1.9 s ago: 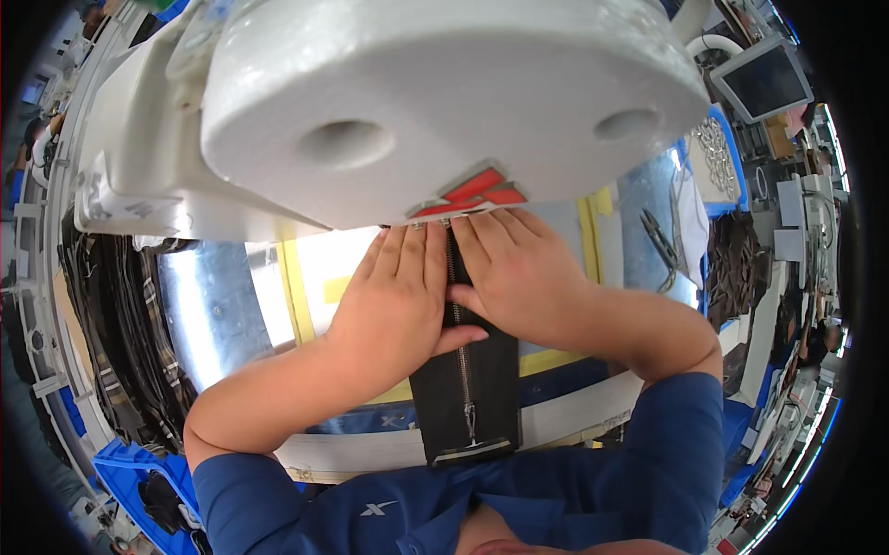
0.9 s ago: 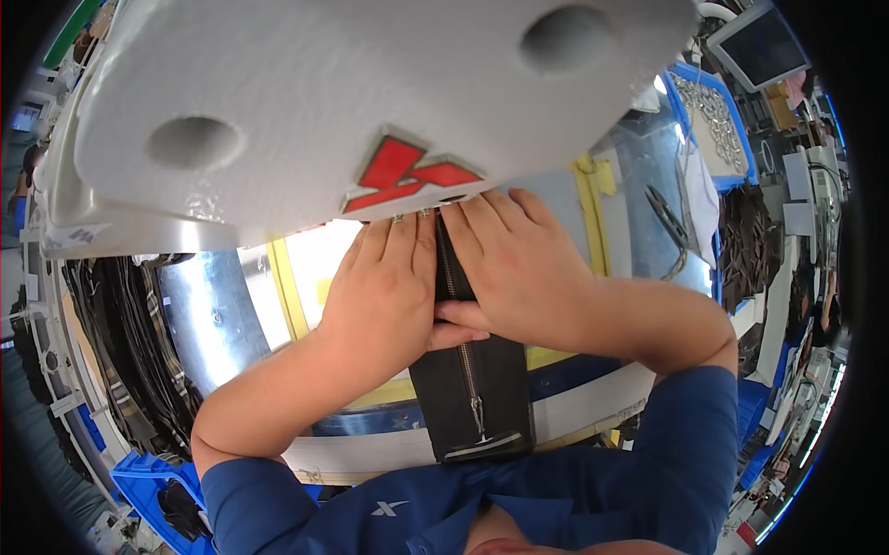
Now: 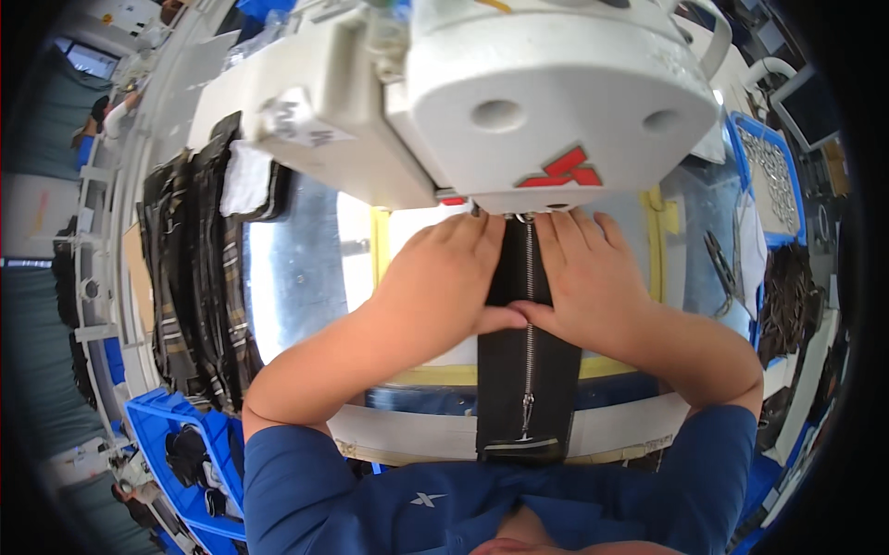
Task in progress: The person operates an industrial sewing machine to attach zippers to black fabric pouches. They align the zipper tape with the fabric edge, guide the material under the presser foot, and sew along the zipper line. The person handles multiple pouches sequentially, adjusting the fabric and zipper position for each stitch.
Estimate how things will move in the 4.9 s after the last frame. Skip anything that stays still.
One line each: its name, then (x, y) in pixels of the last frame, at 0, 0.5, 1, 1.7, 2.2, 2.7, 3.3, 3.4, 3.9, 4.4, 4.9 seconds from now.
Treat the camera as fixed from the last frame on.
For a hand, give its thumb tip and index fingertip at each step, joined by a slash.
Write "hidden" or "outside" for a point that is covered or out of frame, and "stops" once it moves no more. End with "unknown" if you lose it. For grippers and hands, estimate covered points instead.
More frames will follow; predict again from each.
long black zippered fabric panel: (529, 319) (525, 320) (541, 344) stops
small black pouch with white lining: (253, 180) (251, 175) (486, 374) (551, 285) (550, 285) (549, 295) (549, 293) (549, 294) (549, 299) (549, 303) (547, 270)
left hand: (509, 308)/(478, 221) (255, 198)/(250, 200) (457, 406)/(458, 402) (489, 265)/(496, 241) (486, 281)/(502, 264) (502, 288)/(505, 270) (500, 286)/(508, 274) (501, 286)/(509, 274) (497, 281)/(500, 275) (497, 273)/(494, 268) (475, 208)/(471, 191)
right hand: (519, 305)/(545, 213) (512, 300)/(544, 212) (503, 317)/(492, 275) (551, 272)/(551, 256) (548, 283)/(540, 265) (538, 288)/(535, 274) (531, 289)/(532, 273) (530, 289)/(531, 273) (535, 281)/(533, 273) (532, 270)/(537, 267) (537, 199)/(549, 199)

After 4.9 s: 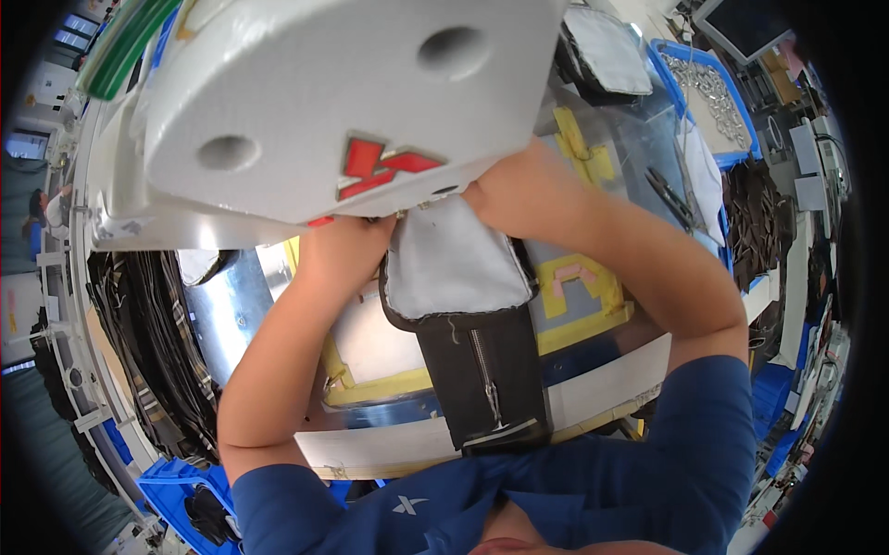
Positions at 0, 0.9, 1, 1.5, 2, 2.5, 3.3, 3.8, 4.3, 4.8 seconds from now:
small black pouch with white lining: (454, 264) (423, 258) (427, 258) (434, 258) (436, 249) (434, 242) (442, 244) (475, 254) (464, 248) (461, 242)
left hand: (391, 207)/(383, 190) (386, 198)/(375, 175) (387, 200)/(376, 177) (387, 204)/(378, 181) (386, 209)/(378, 185) (372, 214)/(368, 191) (348, 254)/(347, 221) (466, 339)/(443, 274) stops
right hand: (448, 183)/(464, 179) (440, 179)/(453, 173) (436, 180)/(457, 175) (445, 177)/(463, 173) (452, 176)/(471, 174) (456, 178)/(473, 173) (460, 175)/(474, 174) (465, 170)/(480, 164) (472, 175)/(461, 166) (479, 180)/(475, 170)

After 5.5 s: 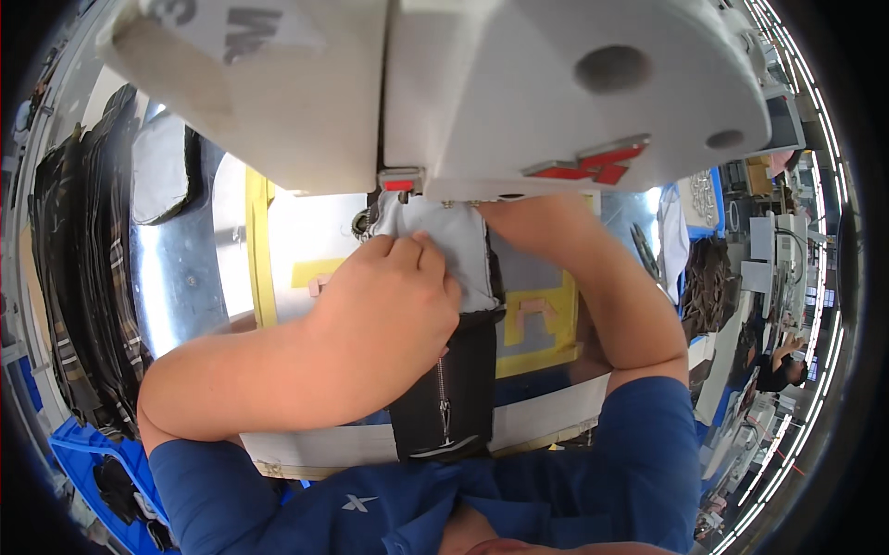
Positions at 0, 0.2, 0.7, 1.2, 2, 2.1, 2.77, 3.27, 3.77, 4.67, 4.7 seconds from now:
long black zippered fabric panel: (464, 336) (464, 336) (481, 330) (484, 339) (391, 429) (409, 453) (629, 523) (578, 424) (530, 432) (566, 379) (570, 383)
small black pouch with white lining: (450, 250) (459, 253) (468, 252) (477, 239) (231, 401) (217, 426) (507, 504) (480, 494) (490, 509) (514, 503) (517, 506)
left hand: (428, 346)/(423, 279) (436, 344)/(441, 271) (450, 343)/(469, 279) (468, 316)/(478, 290) (236, 354)/(175, 275) (413, 466)/(441, 378) unknown
right hand: (470, 190)/(464, 171) (483, 188)/(471, 168) (497, 179)/(491, 169) (503, 184)/(513, 182) (503, 470)/(523, 450) (521, 501)/(538, 473) (515, 501)/(505, 475) (483, 476)/(459, 434) (562, 311)/(545, 262) (573, 420)/(593, 363) (573, 426)/(596, 373)

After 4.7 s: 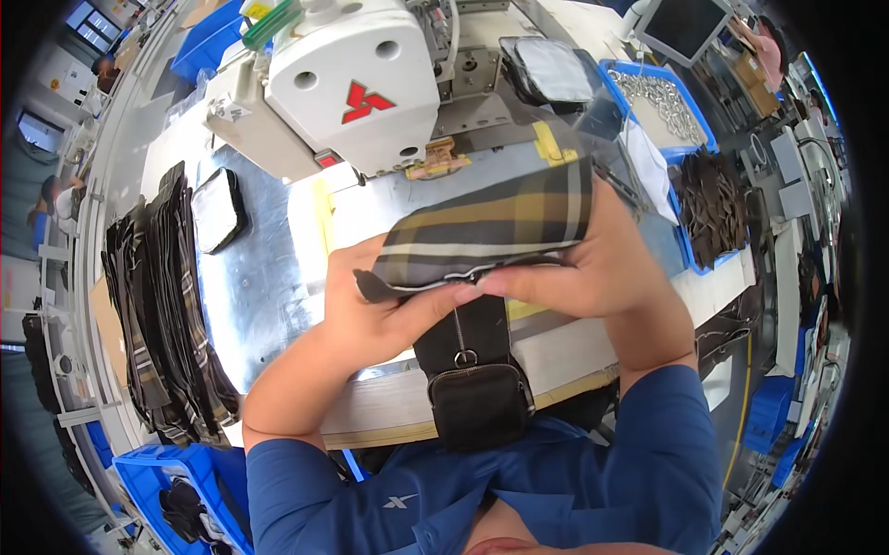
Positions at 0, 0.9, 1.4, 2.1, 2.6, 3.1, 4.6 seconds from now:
long black zippered fabric panel: (475, 257) (487, 265) (470, 242) (472, 252) (471, 260) (464, 260) (435, 287)
small black pouch with white lining: (479, 404) (486, 402) (492, 401) (497, 402) (503, 402) (500, 403) (497, 405)
left hand: (463, 288)/(462, 256) (464, 323)/(481, 295) (441, 316)/(462, 313) (444, 323)/(475, 318) (441, 340)/(467, 340) (447, 330)/(453, 348) (444, 339)/(443, 355)
right hand: (491, 294)/(474, 231) (495, 315)/(482, 251) (472, 288)/(443, 218) (474, 303)/(453, 246) (468, 304)/(449, 259) (462, 303)/(440, 250) (486, 316)/(482, 294)

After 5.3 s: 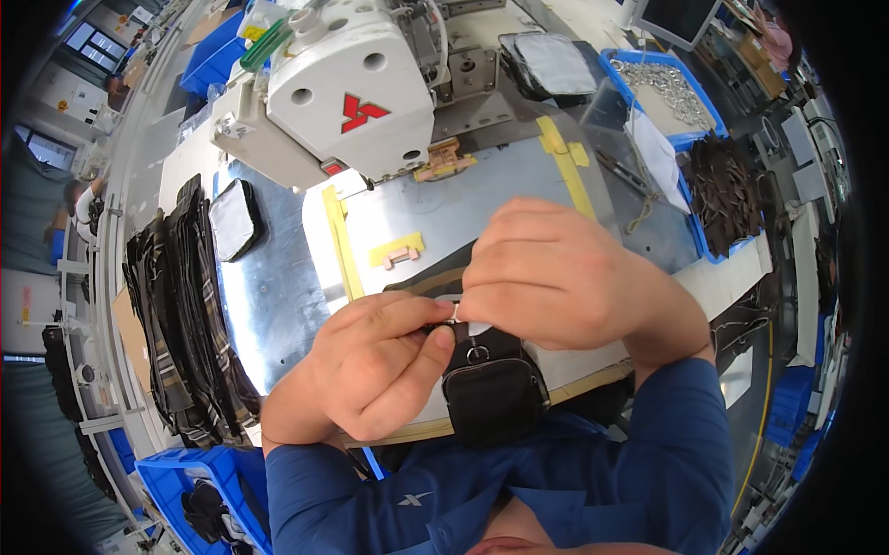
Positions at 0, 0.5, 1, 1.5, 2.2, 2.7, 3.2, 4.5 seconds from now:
long black zippered fabric panel: (442, 280) (438, 295) (441, 280) (445, 285) (457, 316) (456, 310) (459, 320) (476, 282)
small black pouch with white lining: (495, 400) (494, 400) (488, 408) (486, 413) (489, 406) (486, 405) (483, 406) (511, 415)
left hand: (445, 339)/(442, 333) (405, 384)/(376, 325) (404, 343)/(414, 326) (418, 351)/(421, 342) (403, 297)/(424, 277) (447, 277)/(437, 250) (454, 284)/(456, 265) (465, 260)/(429, 188)
right hand: (484, 313)/(478, 299) (487, 339)/(480, 313) (486, 351)/(484, 333) (486, 360)/(485, 343) (469, 300)/(466, 276) (464, 264)/(461, 242) (476, 286)/(469, 269) (467, 196)/(491, 195)

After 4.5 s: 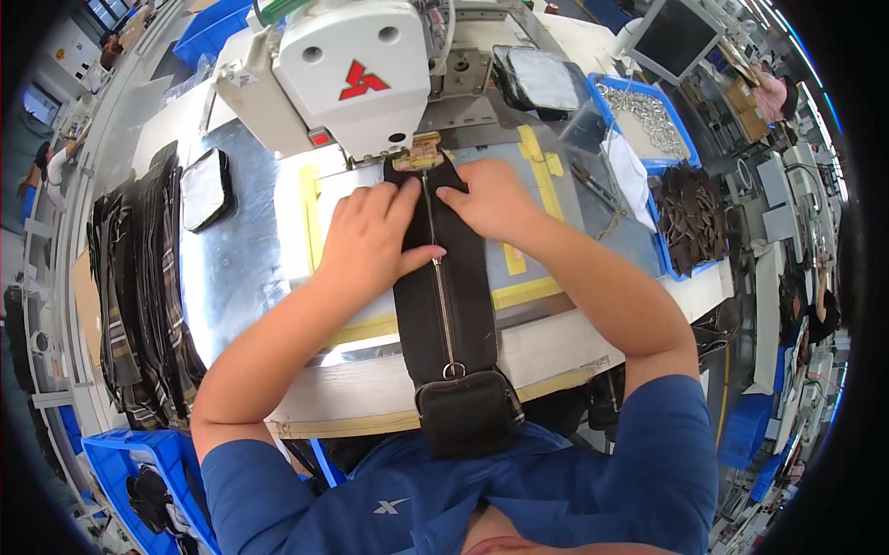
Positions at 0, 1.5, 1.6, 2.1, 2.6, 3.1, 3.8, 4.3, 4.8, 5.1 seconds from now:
small black pouch with white lining: (468, 413) (463, 357) (464, 357) (464, 360) (471, 381) (466, 390) (466, 378) (459, 368) stops
small dark leather tab: hidden hidden hidden hidden hidden (656, 190) (473, 175) (453, 203) (444, 197) (431, 191)
left hand: (432, 253)/(405, 178) (449, 283)/(431, 197) (449, 283)/(431, 197) (452, 282)/(433, 197) (431, 283)/(418, 194) (433, 279)/(424, 193) (445, 278)/(444, 227) (451, 279)/(449, 233) (450, 271)/(438, 216) (446, 264)/(428, 199)
right hand: (440, 192)/(464, 194) (439, 260)/(440, 207) (440, 259)/(439, 206) (444, 256)/(441, 206) (482, 204)/(491, 174) (649, 195)/(654, 189) (467, 181)/(457, 170) (451, 208)/(443, 192) stops

